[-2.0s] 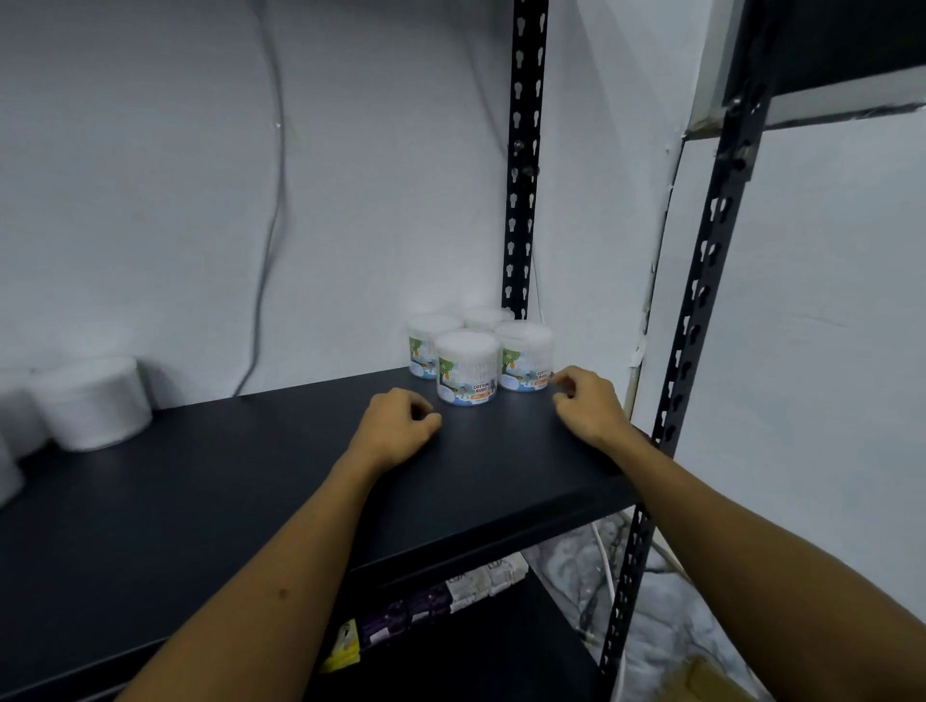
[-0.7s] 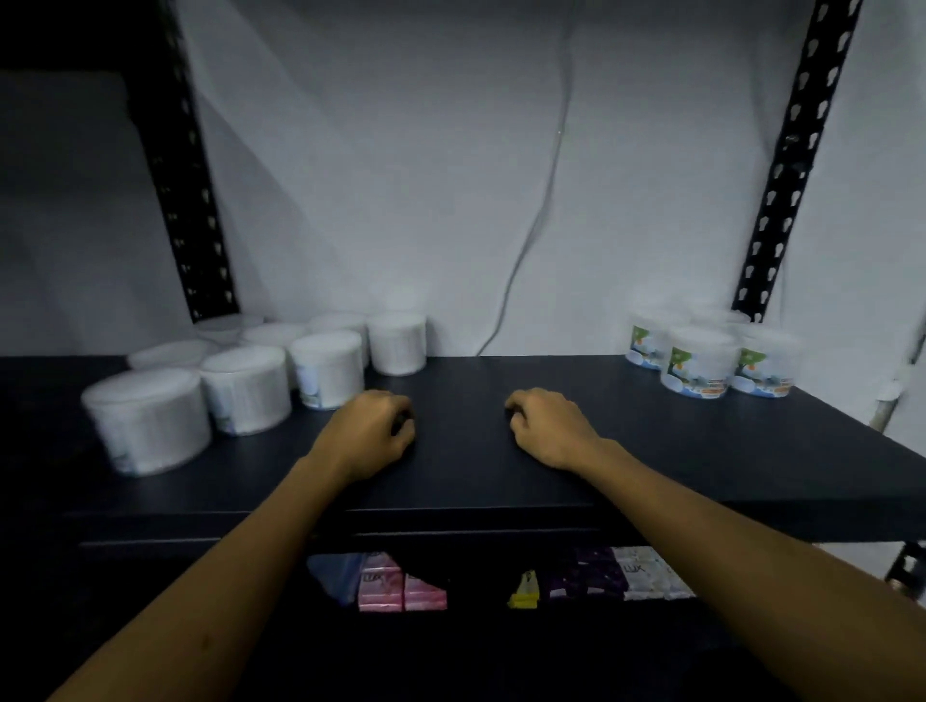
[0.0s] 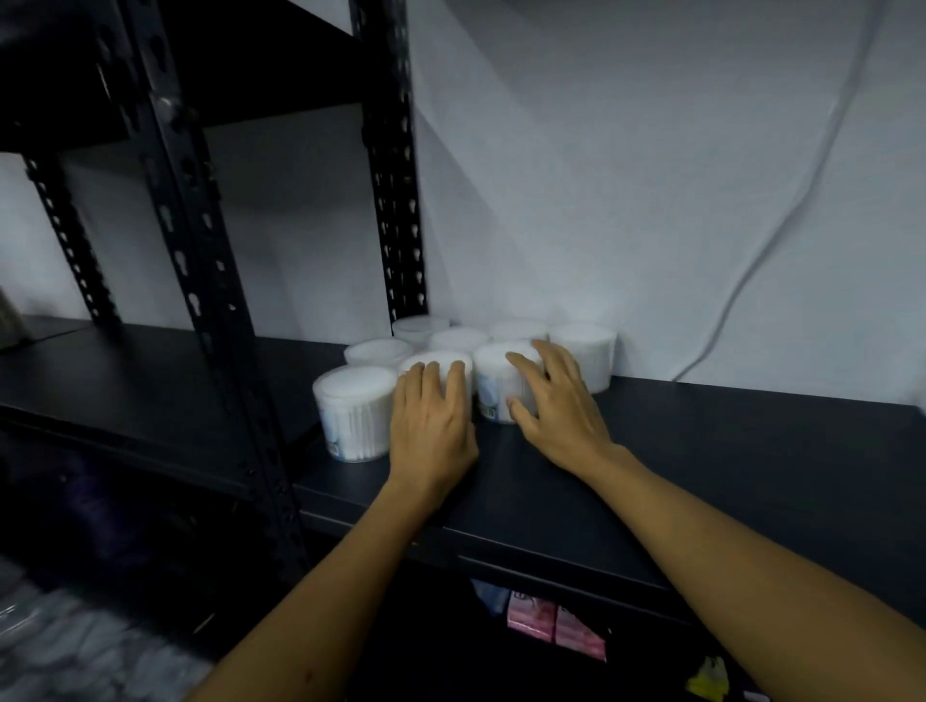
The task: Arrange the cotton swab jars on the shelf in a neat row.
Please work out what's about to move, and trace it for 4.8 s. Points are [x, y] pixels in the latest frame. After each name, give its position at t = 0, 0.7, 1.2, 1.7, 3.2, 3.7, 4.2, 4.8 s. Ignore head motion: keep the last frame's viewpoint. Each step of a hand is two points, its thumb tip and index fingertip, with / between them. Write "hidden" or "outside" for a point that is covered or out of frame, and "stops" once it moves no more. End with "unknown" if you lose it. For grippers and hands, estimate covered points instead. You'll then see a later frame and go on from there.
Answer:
white cotton swab jar: [437, 379] [484, 406] [509, 410] [626, 403] [772, 372] [779, 375] [787, 374] [793, 373]
white cotton swab jar: [505, 381] [547, 394] [575, 401] [689, 408] [852, 382] [860, 382] [873, 382] [877, 382]
left hand: [452, 425]/[451, 373] [463, 411]/[458, 374] [488, 430]/[493, 387] [616, 422]/[614, 383] [735, 378]/[748, 330] [750, 377]/[750, 339] [769, 379]/[753, 334] [778, 381]/[762, 338]
right hand: [513, 399]/[513, 355] [596, 404]/[560, 380] [606, 412]/[594, 384] [717, 414]/[707, 378] [906, 390]/[869, 356] [925, 381]/[878, 353] [907, 371]/[892, 356] [920, 369]/[896, 360]

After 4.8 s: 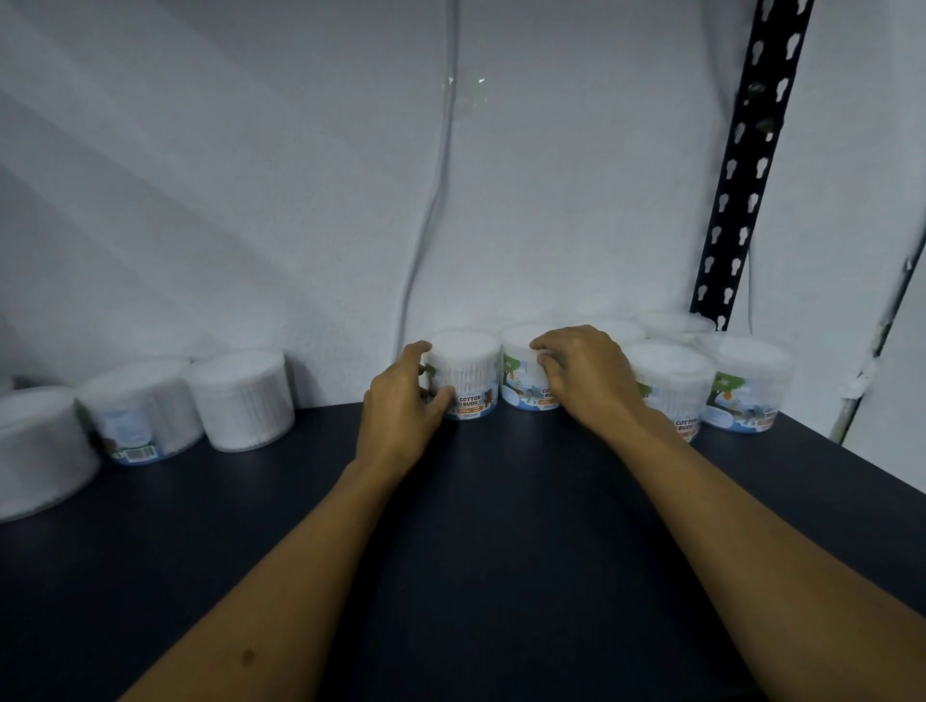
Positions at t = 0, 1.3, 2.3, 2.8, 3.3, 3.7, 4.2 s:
white cotton swab jar: [142, 410] [142, 410] [142, 410] [142, 410] [142, 410] [139, 408] [162, 436]
white cotton swab jar: [243, 400] [243, 400] [243, 400] [243, 400] [243, 400] [230, 403] [248, 427]
left hand: [450, 386]/[430, 343] [452, 390]/[433, 344] [453, 392]/[411, 342] [267, 462]/[267, 433] [159, 463]/[159, 407] [161, 454]/[153, 400] [154, 458]/[147, 403]
right hand: [550, 353]/[536, 346] [552, 355]/[534, 344] [536, 368]/[523, 339] [388, 447]/[374, 422] [267, 426]/[260, 378] [231, 418]/[239, 371] [260, 435]/[262, 397]

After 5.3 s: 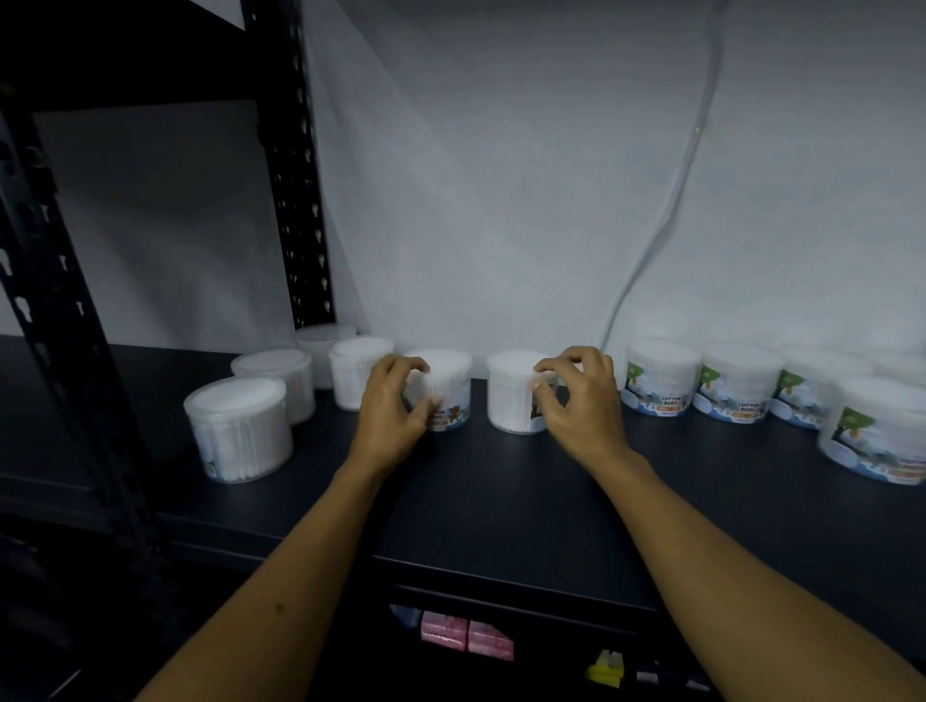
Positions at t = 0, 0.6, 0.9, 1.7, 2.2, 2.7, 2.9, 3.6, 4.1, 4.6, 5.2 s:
white cotton swab jar: [438, 389] [441, 391] [445, 392] [451, 392] [470, 405] [526, 429] [573, 439] [864, 499] outside outside outside
white cotton swab jar: [521, 391] [521, 389] [529, 390] [526, 392] [541, 406] [610, 434] [665, 444] outside outside outside outside
left hand: [433, 399]/[427, 370] [397, 407]/[408, 359] [412, 405]/[412, 360] [444, 404]/[429, 370] [455, 419]/[444, 381] [519, 446]/[502, 401] [570, 459]/[550, 410] [869, 523]/[839, 463] outside outside outside
right hand: [545, 381]/[538, 367] [556, 387]/[540, 363] [569, 385]/[549, 358] [522, 392]/[528, 370] [558, 405]/[549, 380] [620, 434]/[624, 404] [677, 450]/[683, 419] outside outside outside outside

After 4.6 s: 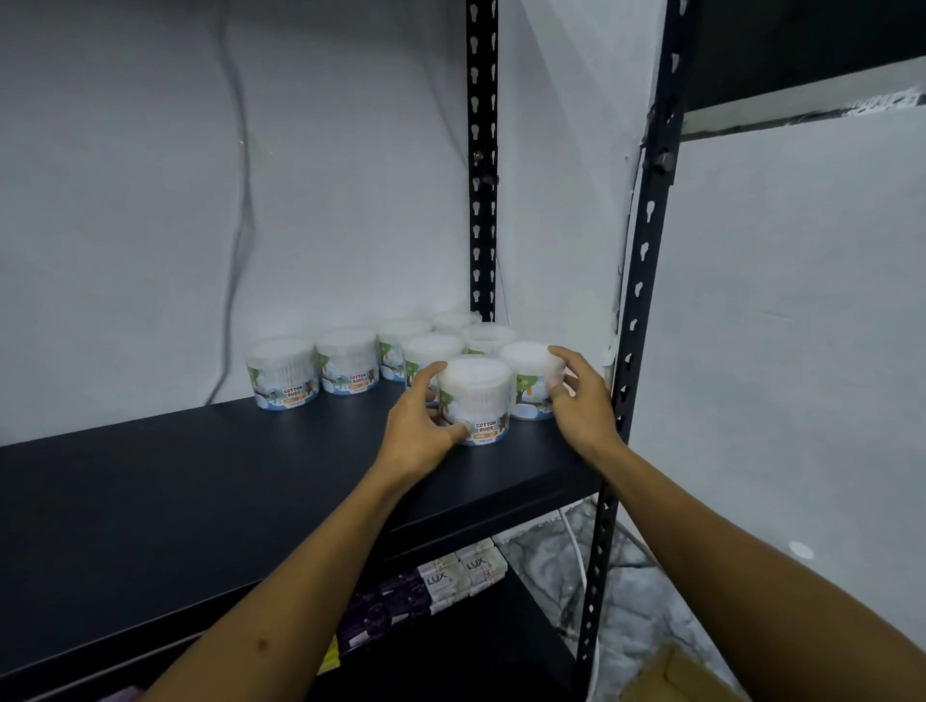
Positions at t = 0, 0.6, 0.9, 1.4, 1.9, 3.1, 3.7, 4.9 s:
left hand: [467, 428]/[450, 366] [468, 420]/[437, 362] [467, 420]/[423, 364] [466, 421]/[435, 379] [464, 421]/[434, 382] [464, 422]/[434, 384] [461, 425]/[437, 393] [461, 428]/[438, 396]
right hand: [555, 380]/[548, 351] [546, 379]/[549, 353] [555, 383]/[565, 347] [566, 384]/[567, 357] [556, 380]/[563, 362] [569, 395]/[560, 366] [557, 437]/[561, 455] [552, 435]/[549, 436]

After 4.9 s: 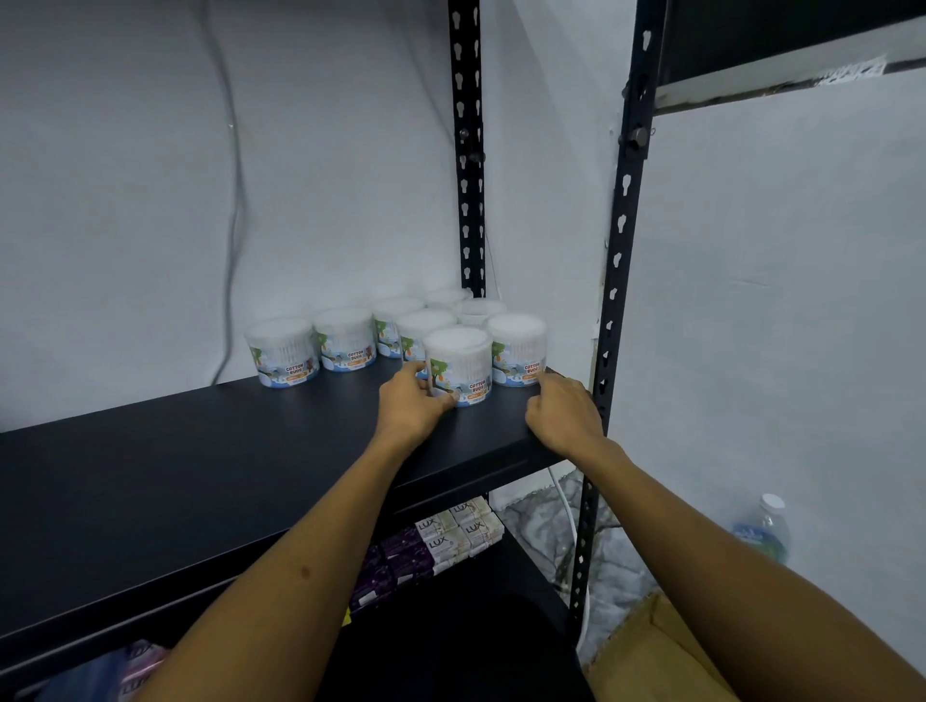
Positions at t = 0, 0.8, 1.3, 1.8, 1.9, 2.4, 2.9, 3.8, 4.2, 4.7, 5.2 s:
white cotton swab jar: hidden hidden outside outside outside outside outside outside outside [161, 421] [237, 395]
white cotton swab jar: hidden outside outside outside outside outside outside outside [87, 437] [255, 395] [318, 382]
left hand: [455, 396]/[433, 368] [355, 451]/[337, 448] [196, 497]/[178, 494] outside outside outside outside outside outside [184, 430]/[119, 391] [195, 420]/[207, 375]
right hand: [540, 400]/[538, 401] [450, 432]/[467, 446] [323, 463]/[339, 463] [53, 532]/[78, 521] outside/[5, 541] outside outside outside [84, 448]/[90, 403] [255, 406]/[256, 368] [303, 384]/[322, 357]

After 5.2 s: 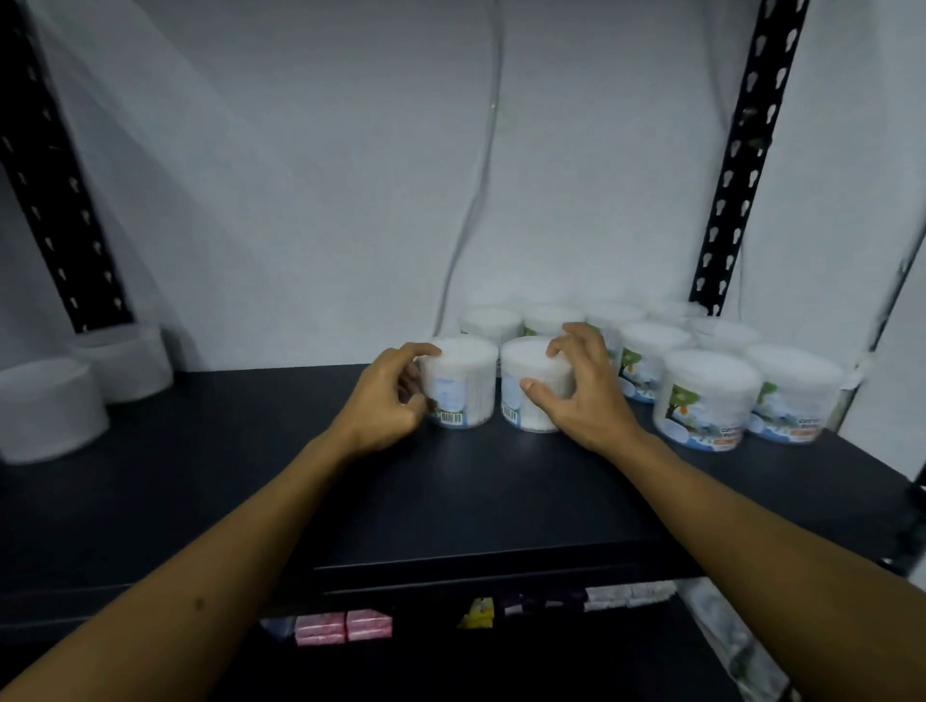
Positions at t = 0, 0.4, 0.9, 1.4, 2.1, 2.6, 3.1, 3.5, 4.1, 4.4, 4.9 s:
white cotton swab jar: [460, 382] [466, 380] [468, 380] [468, 380] [485, 379] [512, 371] stops
white cotton swab jar: [535, 384] [542, 375] [547, 374] [542, 377] [554, 375] [580, 366] stops
left hand: [422, 399]/[438, 356] [467, 392]/[460, 361] [447, 394]/[449, 354] [441, 395]/[440, 351] [461, 390]/[459, 348] [493, 383]/[490, 342] [503, 383]/[494, 339] [502, 389]/[488, 334] stops
right hand: [525, 384]/[547, 358] [567, 370]/[557, 354] [573, 372]/[553, 355] [551, 378]/[548, 357] [560, 371]/[554, 356] [587, 365]/[582, 348] [589, 361]/[583, 346] [597, 364]/[587, 344] stops

